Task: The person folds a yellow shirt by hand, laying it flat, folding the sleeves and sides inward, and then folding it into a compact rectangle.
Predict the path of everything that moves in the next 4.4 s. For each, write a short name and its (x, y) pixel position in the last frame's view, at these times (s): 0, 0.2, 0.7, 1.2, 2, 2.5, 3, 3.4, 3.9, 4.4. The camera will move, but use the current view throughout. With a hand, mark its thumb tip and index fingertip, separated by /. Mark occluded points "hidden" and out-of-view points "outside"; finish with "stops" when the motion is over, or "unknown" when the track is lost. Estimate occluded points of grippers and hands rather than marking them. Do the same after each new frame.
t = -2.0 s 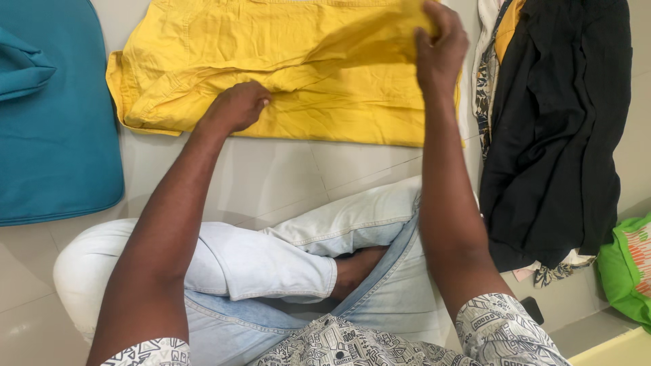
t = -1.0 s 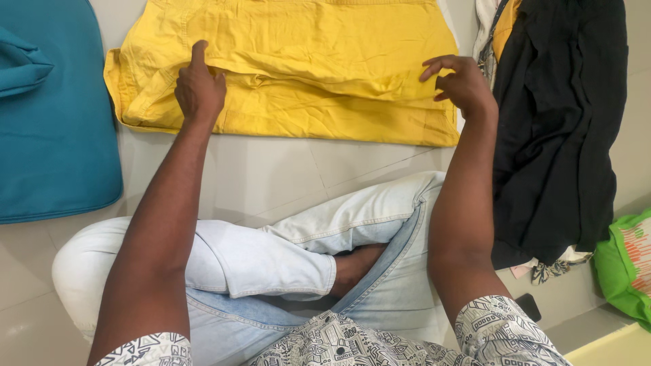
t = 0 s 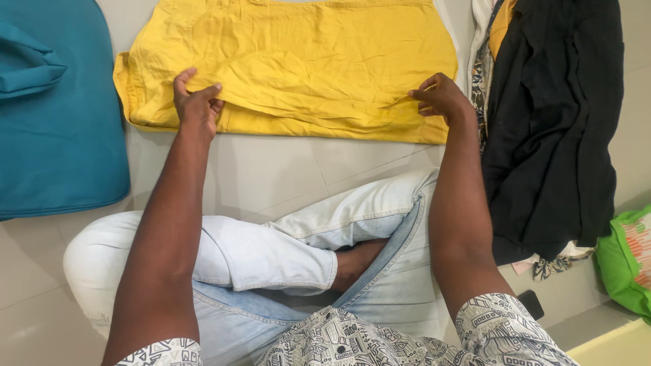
left hand: (219, 88)/(194, 70) (218, 85)/(192, 58) (221, 99)/(199, 67) (178, 69)/(172, 63) (161, 119)/(150, 106) (181, 112)/(173, 93) (186, 108)/(171, 82) (199, 117)/(207, 113) (192, 127)/(195, 128) (177, 123)/(170, 100)
right hand: (410, 92)/(420, 91) (403, 100)/(424, 107) (411, 125)/(410, 102) (393, 97)/(395, 82) (382, 105)/(384, 90) (362, 108)/(366, 98) (309, 132)/(310, 130) (310, 132)/(314, 131) (316, 140)/(309, 140) (353, 102)/(354, 99)

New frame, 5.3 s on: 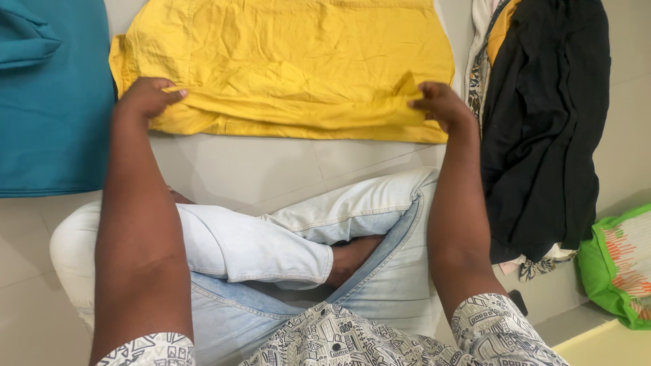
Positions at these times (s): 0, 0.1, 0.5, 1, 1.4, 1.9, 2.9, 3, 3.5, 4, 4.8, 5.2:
left hand: (186, 94)/(174, 89) (184, 92)/(175, 90) (188, 107)/(176, 101) (221, 118)/(221, 115) (229, 124)/(228, 120) (223, 129)/(224, 126) (183, 109)/(165, 99) (183, 116)/(167, 102) (173, 121)/(158, 109) (179, 136)/(171, 114) (196, 123)/(187, 105) (211, 120)/(199, 103)
right hand: (408, 110)/(414, 96) (413, 100)/(420, 85) (409, 115)/(415, 96) (436, 129)/(439, 123) (436, 134)/(441, 123) (445, 132)/(450, 122) (438, 131)/(445, 117) (439, 134)/(445, 120) (441, 140)/(447, 130) (430, 105)/(440, 97) (403, 106)/(413, 91) (386, 121)/(392, 107)

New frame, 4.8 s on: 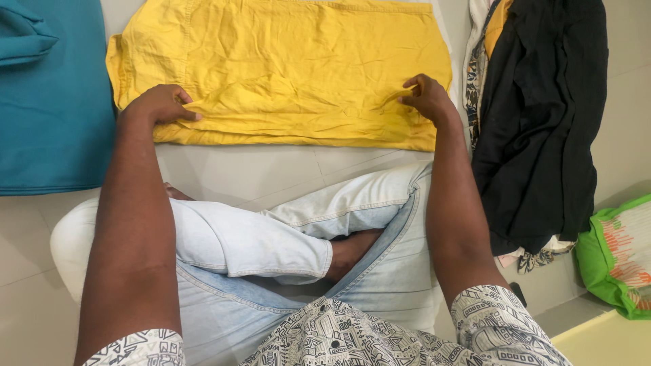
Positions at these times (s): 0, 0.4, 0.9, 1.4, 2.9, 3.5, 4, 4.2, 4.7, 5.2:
yellow shirt: (283, 71) (284, 73) (281, 75) (283, 82) (282, 79) (277, 84) (280, 77) stops
left hand: (195, 121)/(186, 104) (210, 118)/(198, 102) (209, 117)/(197, 102) (202, 122)/(199, 108) (172, 114)/(160, 99) (206, 95)/(199, 76) (233, 95)/(227, 84) (249, 104)/(255, 87) (255, 105)/(247, 94) (235, 90)/(221, 75)
right hand: (399, 102)/(409, 88) (382, 118)/(389, 103) (371, 133)/(369, 122) (333, 183)/(326, 173) (424, 122)/(437, 120) (319, 211)/(316, 198) (392, 102)/(396, 85) (383, 103)/(390, 91) (404, 137)/(391, 112) (407, 137)/(404, 106)

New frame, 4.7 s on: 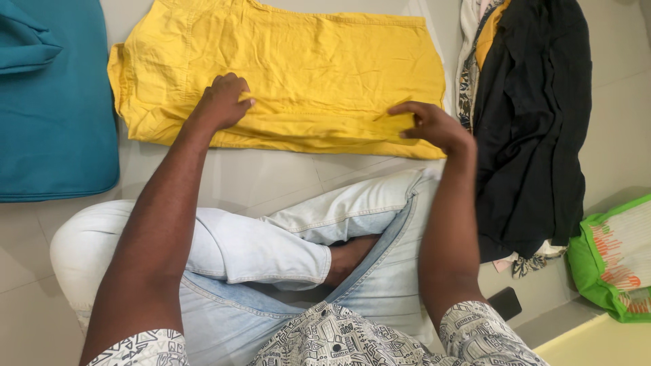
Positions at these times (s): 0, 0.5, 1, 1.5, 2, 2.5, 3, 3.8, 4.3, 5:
yellow shirt: (279, 79) (279, 77) (276, 79) (288, 81) (290, 80) (286, 79) (294, 83) (284, 89) stops
left hand: (254, 107)/(246, 97) (234, 93)/(220, 78) (189, 133)/(183, 118) (187, 128)/(175, 113) (178, 135)/(173, 115) (247, 107)/(232, 69) (300, 138)/(289, 103) (304, 144)/(289, 108) (209, 157)/(198, 119) (180, 166)/(163, 151)
right hand: (402, 141)/(389, 116) (405, 141)/(403, 110) (411, 135)/(410, 118) (407, 144)/(417, 113) (411, 130)/(419, 109) (330, 127)/(337, 91) (319, 132)/(325, 100) (348, 107)/(361, 79) (363, 106)/(378, 80) (364, 104)/(380, 79)

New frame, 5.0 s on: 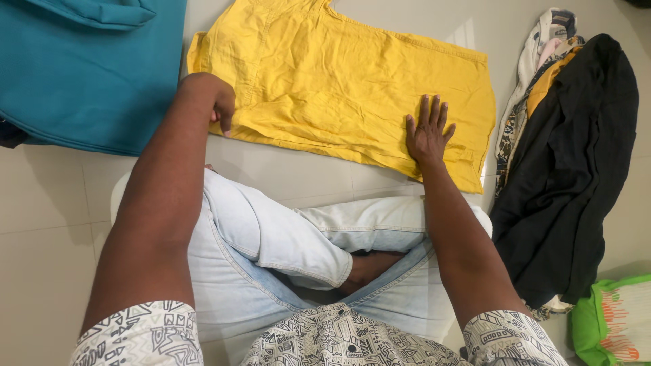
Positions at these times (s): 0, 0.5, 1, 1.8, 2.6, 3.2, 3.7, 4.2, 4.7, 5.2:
yellow shirt: (340, 85) (338, 84) (339, 87) (341, 85) (341, 86) (341, 87) (339, 81) (341, 79) (349, 88) (356, 91)
left hand: (226, 139)/(213, 122) (229, 115)/(221, 101) (235, 116)/(231, 96) (220, 96)/(217, 90) (253, 109)/(244, 92) (246, 121)/(244, 103) (277, 109)/(273, 92) (271, 113)/(262, 104) (276, 117)/(269, 105) (341, 142)/(349, 109)
right hand: (408, 117)/(426, 97) (408, 116)/(426, 95) (294, 157)/(284, 140) (305, 160)/(295, 144) (300, 140)/(301, 104) (290, 145)/(291, 110) (294, 143)/(296, 107) (323, 137)/(327, 103) (429, 176)/(432, 141) (432, 149)/(443, 120)

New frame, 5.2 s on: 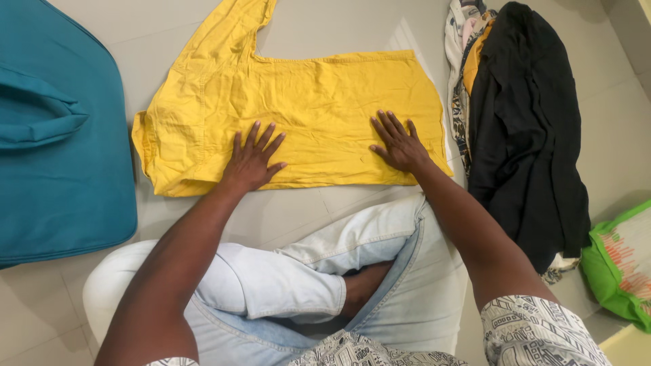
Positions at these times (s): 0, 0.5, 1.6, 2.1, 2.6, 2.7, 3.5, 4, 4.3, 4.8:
yellow shirt: (285, 117) (286, 112) (291, 115) (287, 119) (288, 118) (290, 118) (285, 132) (279, 138) (273, 138) (266, 140)
left hand: (285, 166)/(283, 134) (286, 159)/(284, 126) (187, 82)/(168, 67) (179, 59)/(166, 58) (164, 85)/(156, 83) (168, 95)/(161, 96) (143, 111)/(141, 107) (166, 163)/(164, 161) (165, 155)/(159, 152) (153, 157)/(155, 155)
right hand: (371, 147)/(373, 118) (393, 78)/(399, 62) (398, 89)/(398, 83) (401, 79)/(403, 76) (406, 83)/(407, 78) (406, 85)/(408, 81) (423, 111)/(418, 109) (421, 121)/(419, 118) (420, 119)/(425, 107) (414, 143)/(418, 131)

